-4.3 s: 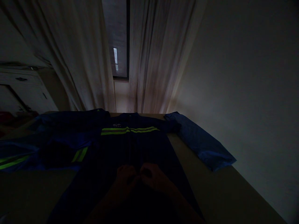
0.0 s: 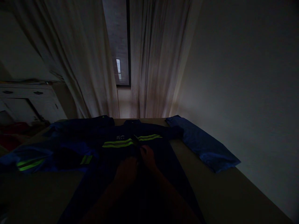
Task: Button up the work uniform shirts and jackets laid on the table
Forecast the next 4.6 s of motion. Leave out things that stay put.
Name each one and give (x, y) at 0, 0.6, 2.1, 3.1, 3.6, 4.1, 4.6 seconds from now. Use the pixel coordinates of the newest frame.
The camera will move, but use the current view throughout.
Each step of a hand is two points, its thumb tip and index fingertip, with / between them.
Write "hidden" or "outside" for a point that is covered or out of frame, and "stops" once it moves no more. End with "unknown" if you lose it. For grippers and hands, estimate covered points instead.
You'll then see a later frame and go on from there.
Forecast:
left hand: (135, 164)/(137, 162) (137, 154)/(138, 154) (133, 154)/(135, 154) (135, 153)/(136, 153) (134, 153)/(136, 152) (136, 148)/(135, 152) (135, 147)/(137, 152)

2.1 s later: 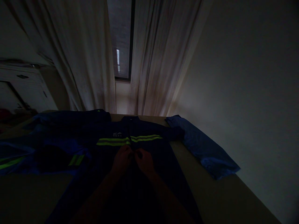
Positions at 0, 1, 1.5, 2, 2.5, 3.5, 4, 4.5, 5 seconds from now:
left hand: (130, 154)/(133, 155) (132, 153)/(133, 153) (132, 154)/(134, 153) (134, 149)/(132, 153) (134, 147)/(135, 152) (135, 156)/(136, 150) (135, 152)/(137, 151) stops
right hand: (135, 154)/(133, 152) (135, 154)/(135, 153) (136, 153)/(134, 153) (139, 150)/(136, 151) (138, 151)/(134, 151) (138, 152)/(139, 147) (140, 150)/(140, 148) stops

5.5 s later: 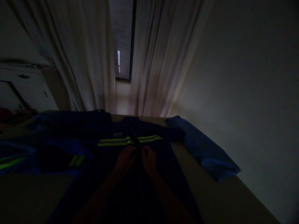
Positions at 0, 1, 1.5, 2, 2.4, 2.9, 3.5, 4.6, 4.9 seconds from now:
navy work shirt with neon chest stripes: (134, 162) (132, 168) (132, 167) (133, 167) stops
left hand: (135, 153)/(138, 151) (134, 152)/(136, 150) (131, 151)/(134, 150) (134, 150)/(135, 149) (136, 153)/(137, 149) (134, 151)/(136, 151) (131, 160)/(134, 154) (135, 175)/(139, 176) (135, 174)/(138, 176)
right hand: (143, 149)/(141, 149) (139, 150)/(137, 152) (136, 153)/(136, 152) (138, 152)/(138, 153) (138, 150)/(137, 151) (138, 154)/(138, 148) (149, 166)/(145, 158) (143, 171)/(144, 166) (142, 173)/(142, 170)

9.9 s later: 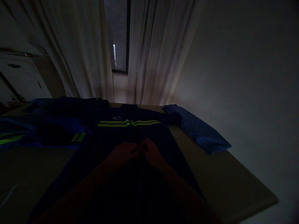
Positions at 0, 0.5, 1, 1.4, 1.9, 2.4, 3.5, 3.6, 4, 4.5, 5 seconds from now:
navy work shirt with neon chest stripes: (134, 148) (133, 148) (133, 148) (134, 141) (134, 142) (132, 142) stops
left hand: (133, 154)/(136, 154) (136, 151)/(136, 151) (132, 145)/(136, 137) (129, 135)/(133, 130) (130, 167)/(138, 163) (129, 163)/(132, 162) (130, 161)/(133, 159) (129, 160)/(133, 159) stops
right hand: (140, 149)/(139, 148) (139, 149)/(138, 149) (142, 152)/(141, 151) (139, 157)/(140, 148) (139, 154)/(144, 153) (139, 162)/(141, 160) (144, 155)/(139, 152) (145, 154)/(140, 151) (143, 154)/(141, 151) (143, 160)/(142, 153) (143, 163)/(142, 157)

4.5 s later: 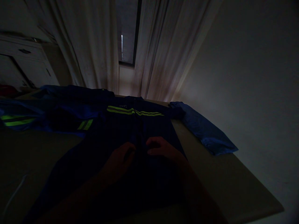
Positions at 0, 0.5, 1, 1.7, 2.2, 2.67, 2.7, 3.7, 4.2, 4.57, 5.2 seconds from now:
left hand: (133, 152)/(135, 151) (133, 152)/(135, 151) (133, 152)/(135, 151) (132, 154)/(134, 154) (130, 152)/(131, 153) (131, 153)/(135, 153) (131, 153)/(135, 153) (132, 152)/(134, 149) (131, 153)/(135, 154) (130, 155)/(134, 157) (131, 152)/(134, 153)
right hand: (148, 154)/(146, 147) (148, 157)/(147, 151) (148, 156)/(145, 150) (140, 152)/(138, 150) (136, 152)/(134, 151) stops

